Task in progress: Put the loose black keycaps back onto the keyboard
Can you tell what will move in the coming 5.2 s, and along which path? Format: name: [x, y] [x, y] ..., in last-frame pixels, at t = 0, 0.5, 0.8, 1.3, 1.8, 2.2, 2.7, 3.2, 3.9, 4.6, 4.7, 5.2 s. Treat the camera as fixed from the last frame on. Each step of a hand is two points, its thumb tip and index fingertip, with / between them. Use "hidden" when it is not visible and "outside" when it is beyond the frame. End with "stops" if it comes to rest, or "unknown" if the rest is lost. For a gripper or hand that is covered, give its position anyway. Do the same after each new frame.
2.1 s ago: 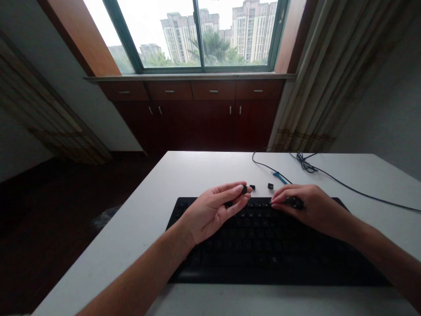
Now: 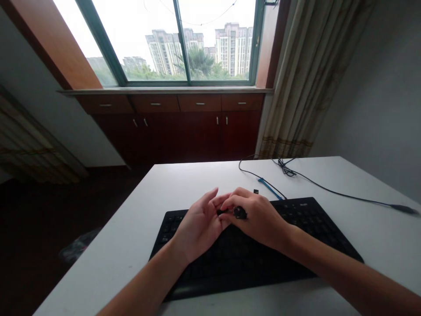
black keycap: [241, 194] [241, 194] [241, 194] [248, 188] hidden hidden hidden [263, 183] [250, 188] [246, 192] stops
black keycap: [220, 200] [214, 199] [215, 201] [213, 200] [212, 197] [210, 194] [209, 188] [213, 188] [217, 191] [227, 196] [228, 196] [234, 202]
black folding knife tool: [239, 212] [266, 182] [258, 187] [261, 182] [273, 176] [274, 175] [275, 177] [271, 178] [266, 182] [257, 190] [258, 194] [257, 204]
left hand: [221, 192]/[234, 195] [213, 190]/[219, 186] [215, 191]/[222, 187] [216, 199]/[220, 186] [210, 187]/[213, 182] [205, 201]/[210, 184] [206, 193]/[211, 181] [208, 188]/[213, 184] [214, 189]/[218, 190] [223, 194]/[227, 193] [224, 194]/[227, 193] [232, 199]/[231, 198]
right hand: [223, 217]/[221, 210] [257, 192]/[257, 185] [247, 194]/[243, 186] [252, 191]/[250, 187] [260, 190]/[264, 185] [263, 187]/[265, 181] [264, 192]/[268, 185] [261, 195]/[260, 186] [251, 191]/[249, 189] [240, 195]/[234, 189] [238, 202]/[231, 194] [238, 210]/[231, 199]

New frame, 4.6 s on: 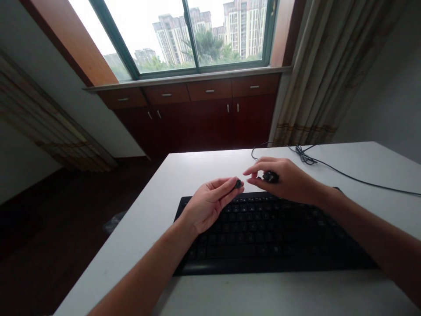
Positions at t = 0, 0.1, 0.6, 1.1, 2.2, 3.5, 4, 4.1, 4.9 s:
black keycap: [238, 183] [239, 184] [245, 189] [271, 215] [274, 212] [275, 216] [274, 216] [275, 216] hidden
black folding knife tool: [270, 177] [271, 182] [271, 192] [298, 219] [303, 224] [305, 229] [303, 226] [303, 227] [311, 184]
left hand: [234, 181]/[238, 180] [235, 181]/[238, 180] [243, 187]/[242, 185] [258, 203]/[259, 199] [259, 204]/[261, 202] [257, 202]/[259, 200] [257, 202]/[259, 200] [257, 203]/[259, 200] [242, 184]/[244, 175]
right hand: [252, 182]/[246, 177] [250, 189]/[242, 181] [250, 197]/[242, 186] [279, 221]/[270, 215] [288, 220]/[278, 217] [287, 225]/[278, 224] [289, 222]/[275, 221] [288, 224]/[276, 223] [269, 179]/[289, 211]

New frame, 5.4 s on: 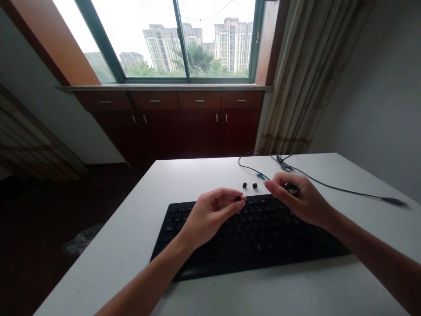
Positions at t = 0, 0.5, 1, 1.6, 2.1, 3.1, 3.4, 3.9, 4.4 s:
black keycap: [238, 198] [227, 190] [229, 191] [231, 194] [231, 194] [236, 196] [240, 199] [268, 182] [281, 191]
black folding knife tool: [291, 189] [256, 199] [257, 201] [257, 200] [259, 202] [264, 206] [265, 208] [295, 189] [303, 189]
left hand: [244, 204]/[244, 195] [233, 194]/[232, 188] [234, 196]/[233, 188] [235, 201]/[235, 190] [236, 201]/[234, 191] [239, 200]/[245, 191] [242, 207]/[252, 196] [242, 202]/[248, 194] [206, 189]/[207, 186]
right hand: [266, 186]/[278, 198] [246, 203]/[242, 203] [247, 205]/[242, 203] [247, 205]/[244, 204] [249, 204]/[242, 203] [250, 205]/[238, 195] [248, 209]/[239, 197] [270, 190]/[273, 183] [283, 193]/[285, 190]

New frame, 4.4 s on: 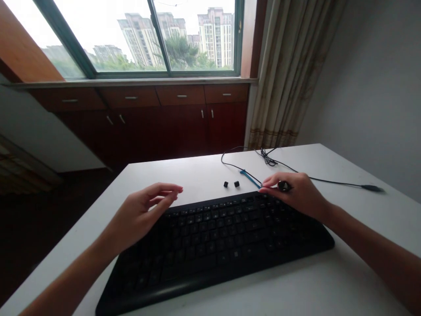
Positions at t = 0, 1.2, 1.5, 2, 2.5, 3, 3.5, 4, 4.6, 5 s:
black keycap: [226, 184] [226, 184] [226, 184] [226, 184] [226, 184] [226, 184] [225, 184] [252, 192] [252, 191] [250, 199]
black folding knife tool: [284, 186] [280, 200] [283, 201] [296, 185] [278, 167] [259, 163] [273, 180] [277, 198] [281, 198] [270, 199]
left hand: [177, 195]/[180, 191] [159, 190]/[161, 188] [158, 191]/[160, 188] [158, 191]/[160, 188] [158, 191]/[160, 188] [183, 190]/[187, 185] [230, 186]/[229, 184] [252, 192]/[250, 194] [248, 192]/[248, 192] [173, 194]/[172, 190]
right hand: [264, 191]/[267, 189] [267, 200]/[259, 199] [269, 201]/[261, 200] [271, 181]/[275, 192] [253, 164]/[268, 185] [241, 167]/[248, 173] [258, 181]/[255, 179] [256, 201]/[251, 192] [260, 197]/[253, 191] [258, 202]/[252, 202]

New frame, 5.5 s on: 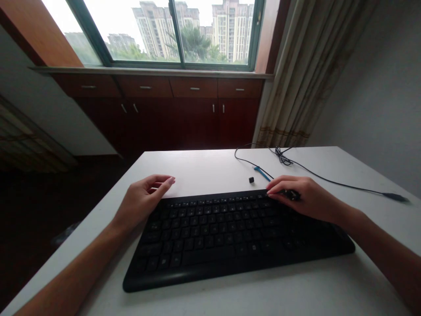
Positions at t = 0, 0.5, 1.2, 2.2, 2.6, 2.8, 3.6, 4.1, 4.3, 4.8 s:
black keycap: [251, 180] [251, 180] [251, 180] [346, 224] [348, 229] [345, 224] [333, 225] hidden hidden hidden
black folding knife tool: [292, 195] [280, 175] [260, 173] [387, 231] [391, 246] [394, 243] [379, 256] outside [418, 223] [356, 198]
left hand: [174, 182]/[173, 180] [175, 181]/[174, 180] [175, 182]/[174, 181] [305, 278]/[317, 246] [320, 285]/[336, 242] [316, 285]/[328, 242] [325, 283]/[326, 242] [322, 280]/[325, 241] [321, 280]/[324, 239] [322, 284]/[325, 241]
right hand: [275, 198]/[271, 198] [259, 165]/[277, 185] [251, 183]/[251, 180] [358, 236]/[345, 220] [361, 245]/[351, 236] [354, 236]/[348, 227] [351, 244]/[336, 233] [373, 227]/[386, 246] [401, 196]/outside [345, 186]/[353, 179]

